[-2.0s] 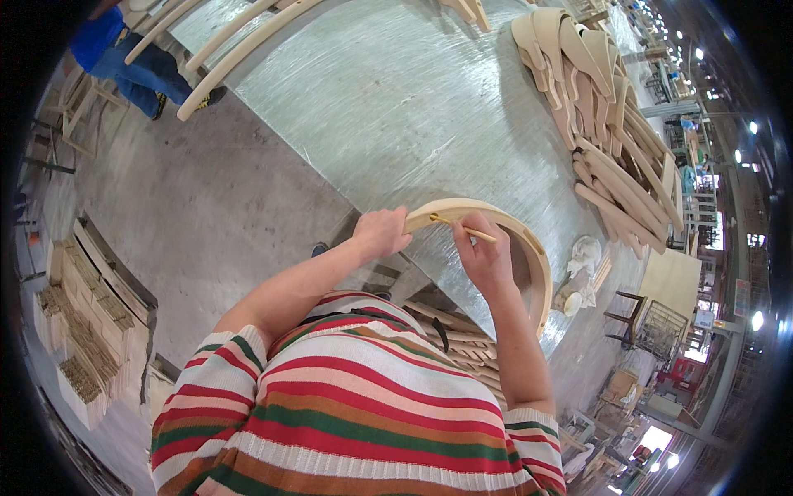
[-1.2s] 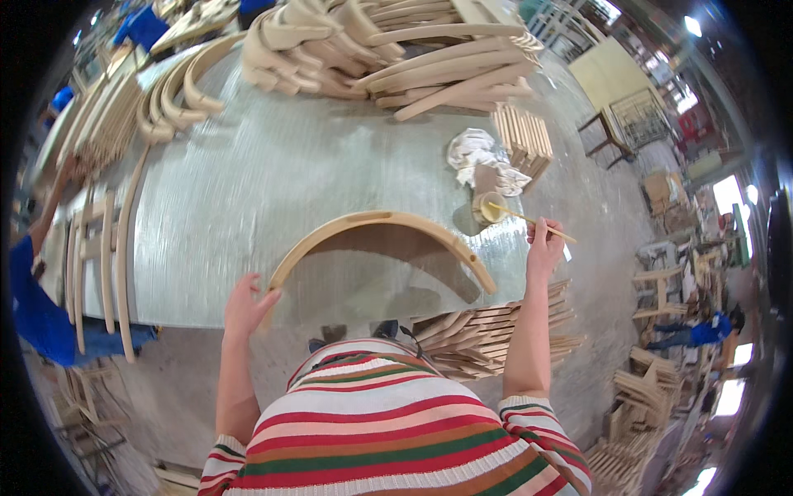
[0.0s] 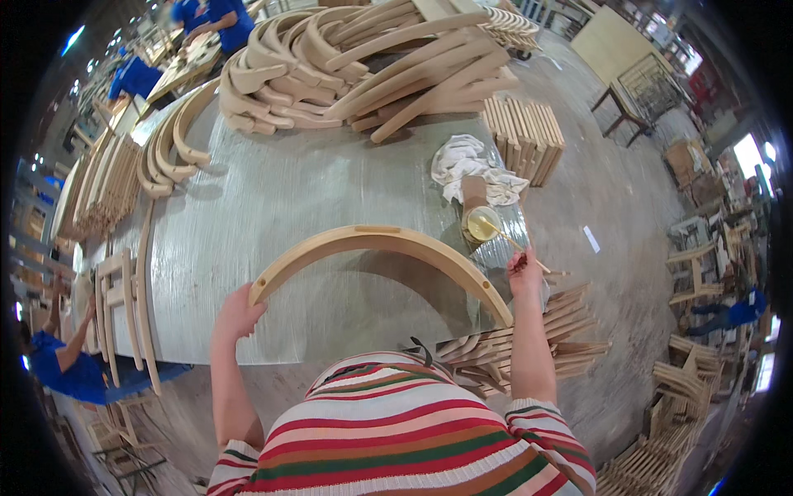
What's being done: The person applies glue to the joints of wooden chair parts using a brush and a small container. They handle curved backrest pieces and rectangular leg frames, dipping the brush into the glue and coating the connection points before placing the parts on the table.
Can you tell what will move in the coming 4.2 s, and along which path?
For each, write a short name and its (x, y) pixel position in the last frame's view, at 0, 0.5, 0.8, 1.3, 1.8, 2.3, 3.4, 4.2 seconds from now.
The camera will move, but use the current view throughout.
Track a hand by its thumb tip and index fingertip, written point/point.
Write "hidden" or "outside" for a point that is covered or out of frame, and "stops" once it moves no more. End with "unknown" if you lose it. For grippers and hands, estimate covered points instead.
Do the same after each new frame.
curved wooden backrest: (378, 237) (358, 235) (357, 235) (362, 236) (359, 238) (362, 241) (381, 257) (384, 257)
thin glue brush: (517, 247) (415, 213) (407, 213) (396, 215) (381, 223) (425, 231) (514, 235) (518, 243)
left hand: (262, 306)/(259, 295) (261, 304)/(259, 295) (263, 307)/(260, 296) (265, 306)/(261, 294) (265, 308)/(261, 296) (271, 314)/(265, 297) (296, 340)/(287, 324) (291, 341)/(283, 326)
right hand: (527, 244)/(521, 251) (423, 205)/(429, 208) (406, 209)/(412, 213) (396, 217)/(400, 217) (390, 232)/(384, 229) (434, 234)/(430, 232) (526, 232)/(522, 237) (529, 237)/(524, 242)

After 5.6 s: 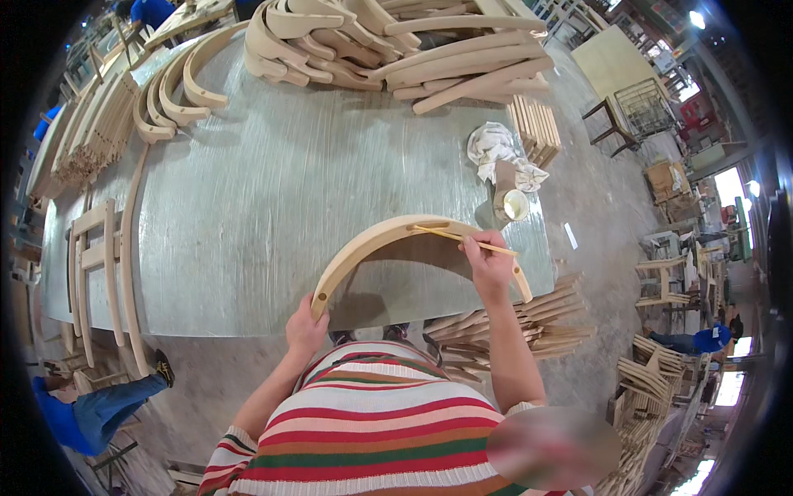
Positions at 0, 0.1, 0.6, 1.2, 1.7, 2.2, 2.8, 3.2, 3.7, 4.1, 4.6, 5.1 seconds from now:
curved wooden backrest: (415, 226) (414, 225) (412, 224) (417, 224) (400, 230) (402, 227) (390, 226) (209, 66) (134, 88) (135, 98) (149, 86) (149, 86)
thin glue brush: (466, 241) (468, 245) (469, 242) (441, 251) (449, 238) (460, 231) (560, 210) (547, 175) (501, 184) (471, 191) (565, 303) (504, 392)
H-shaped wooden leg frame: hidden hidden hidden hidden hidden hidden hidden hidden hidden hidden (551, 358) (534, 366)
left hand: (325, 311)/(314, 292) (326, 313)/(315, 293) (328, 315)/(318, 294) (327, 315)/(317, 293) (330, 315)/(316, 294) (326, 309)/(311, 290) (330, 323)/(323, 312) (252, 237)/(249, 242) (180, 138)/(176, 147) (158, 129)/(143, 147) (281, 200)/(279, 185) (401, 321)/(405, 320)
right hand: (470, 240)/(471, 242) (466, 242)/(469, 244) (464, 245)/(468, 245) (447, 249)/(449, 249) (454, 238)/(459, 242) (480, 250)/(477, 246) (577, 223)/(579, 217) (591, 217)/(587, 212) (554, 211)/(546, 213) (499, 206)/(499, 205) (584, 315)/(577, 306) (486, 373)/(492, 372)

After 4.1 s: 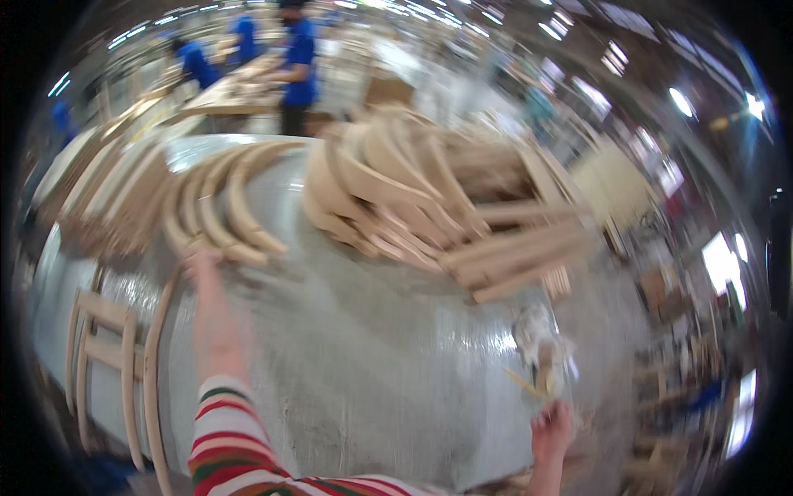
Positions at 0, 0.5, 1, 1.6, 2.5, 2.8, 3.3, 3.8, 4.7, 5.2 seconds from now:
thin glue brush: (535, 392) (591, 453) outside outside hidden hidden (640, 442) (592, 423) (584, 440) (598, 396)
H-shaped wooden leg frame: hidden (579, 492) (551, 494) outside outside outside (423, 425) stops
U-shaped wooden leg frame: hidden hidden hidden hidden hidden hidden (564, 191) (564, 191) (553, 159) (550, 3)
left hand: (198, 247)/(178, 259) (347, 380)/(346, 365) (456, 484)/(459, 483) outside outside outside outside (320, 448)/(306, 435) (500, 194)/(494, 186) (466, 149)/(449, 140)
right hand: (557, 403)/(556, 403) (605, 458)/(600, 452) outside outside unknown

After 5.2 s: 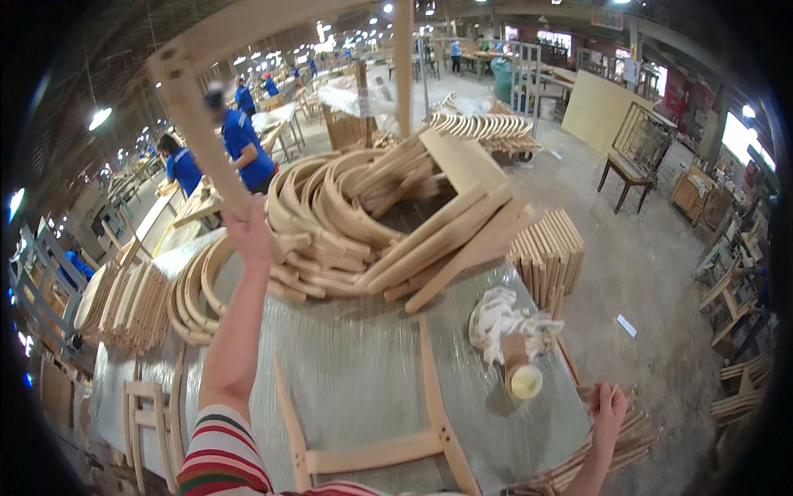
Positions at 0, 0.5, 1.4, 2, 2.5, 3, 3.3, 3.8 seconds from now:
thin glue brush: (595, 389) (625, 447) (642, 493) outside (655, 481) outside outside (305, 487)
U-shaped wooden leg frame: (266, 19) (339, 360) (337, 395) stops
small glue cup: (524, 382) (524, 382) (524, 382) (508, 366) (459, 392) outside outside outside
left hand: (261, 199)/(249, 198) (280, 492)/(272, 488) (413, 424)/(417, 420) (506, 345)/(506, 351) (436, 374)/(451, 364) (296, 494)/(316, 489) outside outside/(257, 491)
right hand: (608, 385)/(597, 391) (633, 435)/(621, 435) outside/(651, 495) unknown

